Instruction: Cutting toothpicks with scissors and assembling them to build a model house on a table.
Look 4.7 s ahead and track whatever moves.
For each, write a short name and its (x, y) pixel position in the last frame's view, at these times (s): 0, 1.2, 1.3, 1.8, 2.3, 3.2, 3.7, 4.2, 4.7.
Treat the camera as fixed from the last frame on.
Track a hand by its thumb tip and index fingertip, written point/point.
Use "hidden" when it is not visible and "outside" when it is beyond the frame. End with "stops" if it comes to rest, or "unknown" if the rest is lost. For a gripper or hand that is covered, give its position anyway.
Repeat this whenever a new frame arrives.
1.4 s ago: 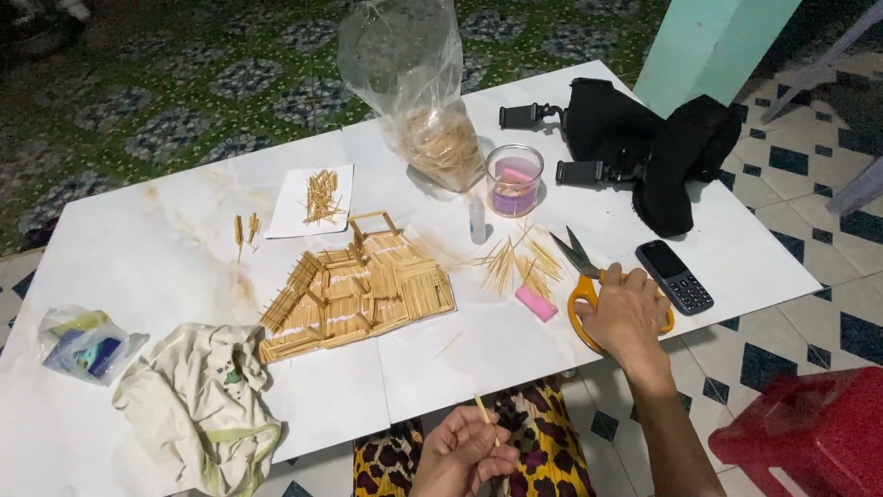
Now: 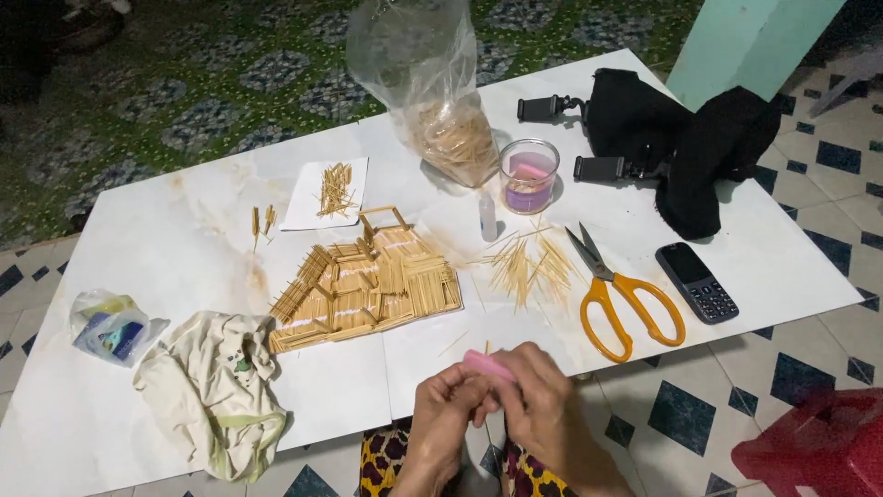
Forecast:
pink block: (490, 367) (529, 364) (491, 396) (517, 353) (521, 356) (490, 393) (474, 387) (515, 328) (513, 318)
small bunch of toothpicks: (487, 349) (488, 380) (495, 375) (423, 352) hidden hidden hidden hidden hidden
cut toothpick: hidden hidden hidden hidden hidden (465, 398) (458, 398) (450, 385) (442, 371)
left hand: (486, 381)/(496, 376) (481, 389)/(501, 375) (485, 392)/(502, 379) (399, 385)/(409, 354) (434, 391)/(445, 349) (455, 408)/(460, 405) (454, 400)/(474, 387) unknown
right hand: (494, 379)/(481, 354) (520, 373)/(517, 336) (487, 408)/(490, 377) (514, 368)/(518, 349) (515, 371)/(527, 350) (491, 407)/(499, 396) (476, 389)/(465, 375) (517, 333)/(522, 322) (463, 368)/(462, 353)

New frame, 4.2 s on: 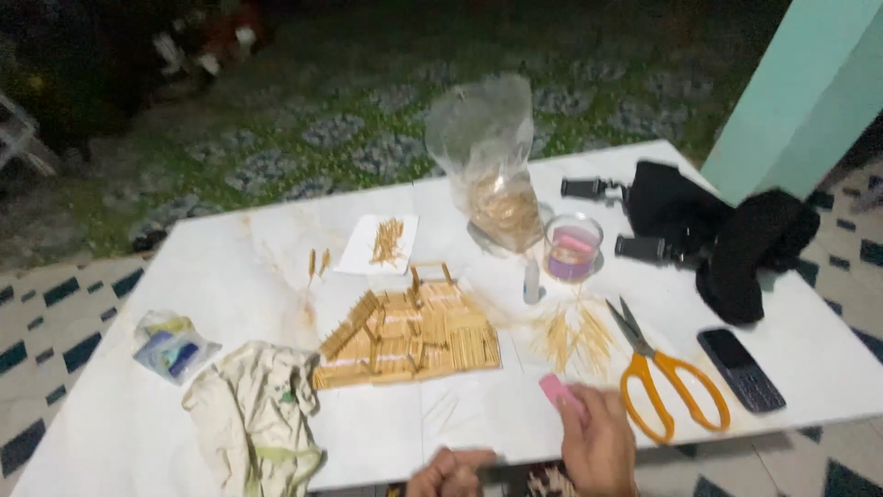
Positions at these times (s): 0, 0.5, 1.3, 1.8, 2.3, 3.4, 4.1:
cut toothpick: (493, 447) (486, 432) (498, 333) (486, 328) (484, 328) (484, 330) (466, 433)
right hand: (563, 402)/(566, 391) (508, 431)/(507, 415) (500, 336)/(498, 332) (493, 329)/(492, 326) (490, 329)/(489, 327) (490, 331)/(489, 331) (477, 429)/(475, 434)

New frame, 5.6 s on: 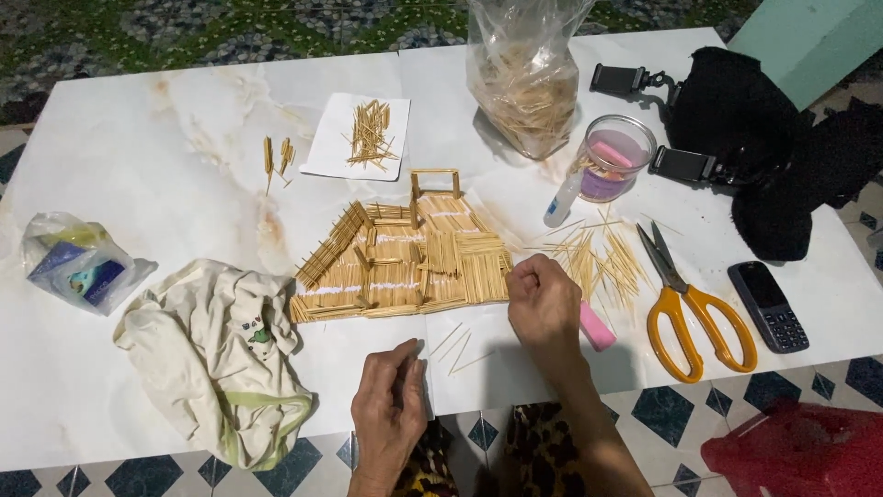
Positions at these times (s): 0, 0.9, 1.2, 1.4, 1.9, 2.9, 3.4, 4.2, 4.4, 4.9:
cut toothpick: (472, 362) (472, 362) (472, 362) (488, 369) (491, 373) (495, 381) (529, 275) (515, 268) stops
left hand: (416, 366)/(415, 343) (473, 369)/(471, 368) (477, 383)/(477, 380) (486, 402)/(485, 397) (465, 435)/(490, 405) (500, 397)/(498, 399) (432, 366)/(434, 364) stops
right hand: (518, 280)/(516, 289) (543, 371)/(543, 367) (525, 389)/(520, 363) (495, 410)/(494, 381) (504, 420)/(503, 405) (528, 377)/(524, 384) (555, 277)/(552, 271) (535, 273)/(532, 270) stops

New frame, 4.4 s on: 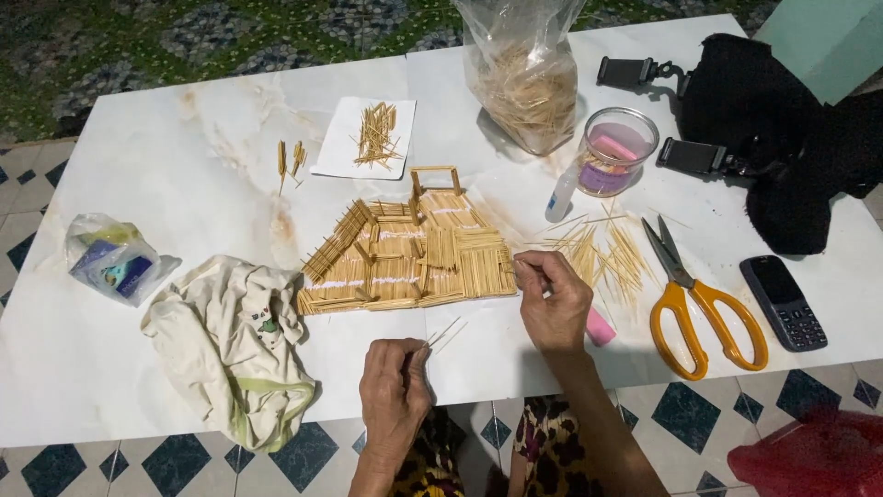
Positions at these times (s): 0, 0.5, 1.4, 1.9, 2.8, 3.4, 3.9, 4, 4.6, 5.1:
cut toothpick: (509, 262) (508, 262) (505, 256) (508, 250) (508, 249) (506, 319) (504, 390) (513, 393) (518, 275) (501, 270)
left hand: (419, 351)/(421, 348) (419, 352)/(421, 348) (419, 352)/(422, 349) (418, 351)/(422, 349) (419, 350)/(421, 349) (437, 370)/(435, 369) (502, 384)/(509, 398) (509, 386)/(516, 396) (398, 356)/(397, 359) (387, 355)/(388, 357)
right hand: (518, 265)/(517, 262) (518, 264)/(516, 263) (515, 257)/(512, 256) (519, 250)/(517, 247) (517, 249)/(515, 245) (507, 335)/(498, 351) (517, 395)/(512, 397) (523, 396)/(517, 396) (526, 292)/(524, 295) (507, 284)/(500, 289)

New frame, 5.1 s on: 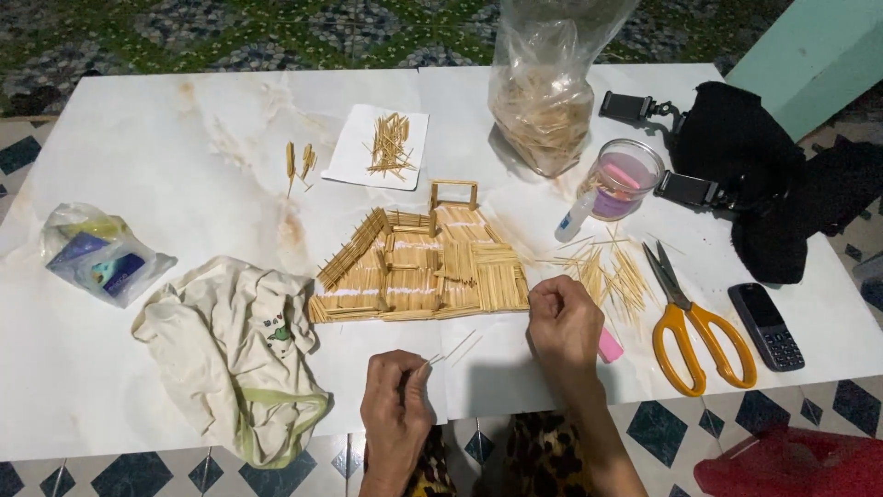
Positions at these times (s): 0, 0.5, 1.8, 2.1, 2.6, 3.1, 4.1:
cut toothpick: (526, 287) (544, 296) (545, 285) (537, 280) (527, 279) (524, 277) hidden
left hand: (421, 368)/(422, 371) (426, 372)/(428, 373) (427, 370)/(424, 350) (424, 369)/(422, 345) (425, 368)/(424, 345) (427, 366)/(425, 345) (477, 414)/(487, 365)
right hand: (542, 301)/(533, 306) (553, 318)/(544, 326) (558, 306)/(548, 303) (547, 299)/(540, 302) (539, 294)/(533, 298) (535, 295)/(533, 300) (532, 382)/(512, 356)

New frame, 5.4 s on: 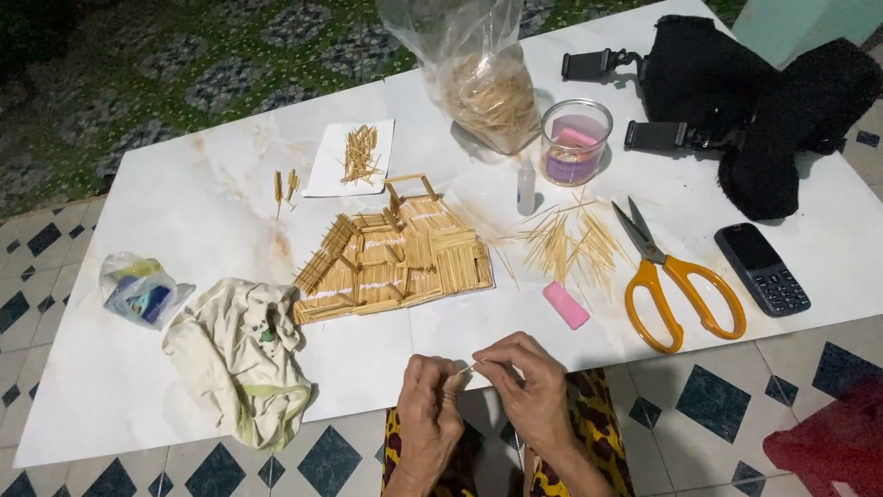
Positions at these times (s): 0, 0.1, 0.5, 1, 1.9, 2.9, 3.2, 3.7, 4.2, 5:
cut toothpick: (468, 369) (471, 361) (501, 253) (489, 245) (487, 244) (484, 242) (485, 242) (492, 242) (499, 329) (473, 281)
left hand: (454, 374)/(454, 380) (457, 369)/(456, 370) (426, 346)/(426, 343) (428, 342)/(428, 340) (429, 344)/(429, 338) (430, 341)/(430, 338) (429, 341)/(429, 338) (426, 342)/(428, 339) (421, 347)/(424, 340) (405, 350)/(413, 345)
right hand: (478, 362)/(476, 360) (483, 353)/(480, 354) (514, 254)/(514, 248) (494, 245)/(495, 245) (494, 248)/(496, 249) (491, 249)/(491, 249) (492, 248)/(491, 250) (496, 251)/(498, 245) (515, 333)/(515, 335) (487, 283)/(485, 277)

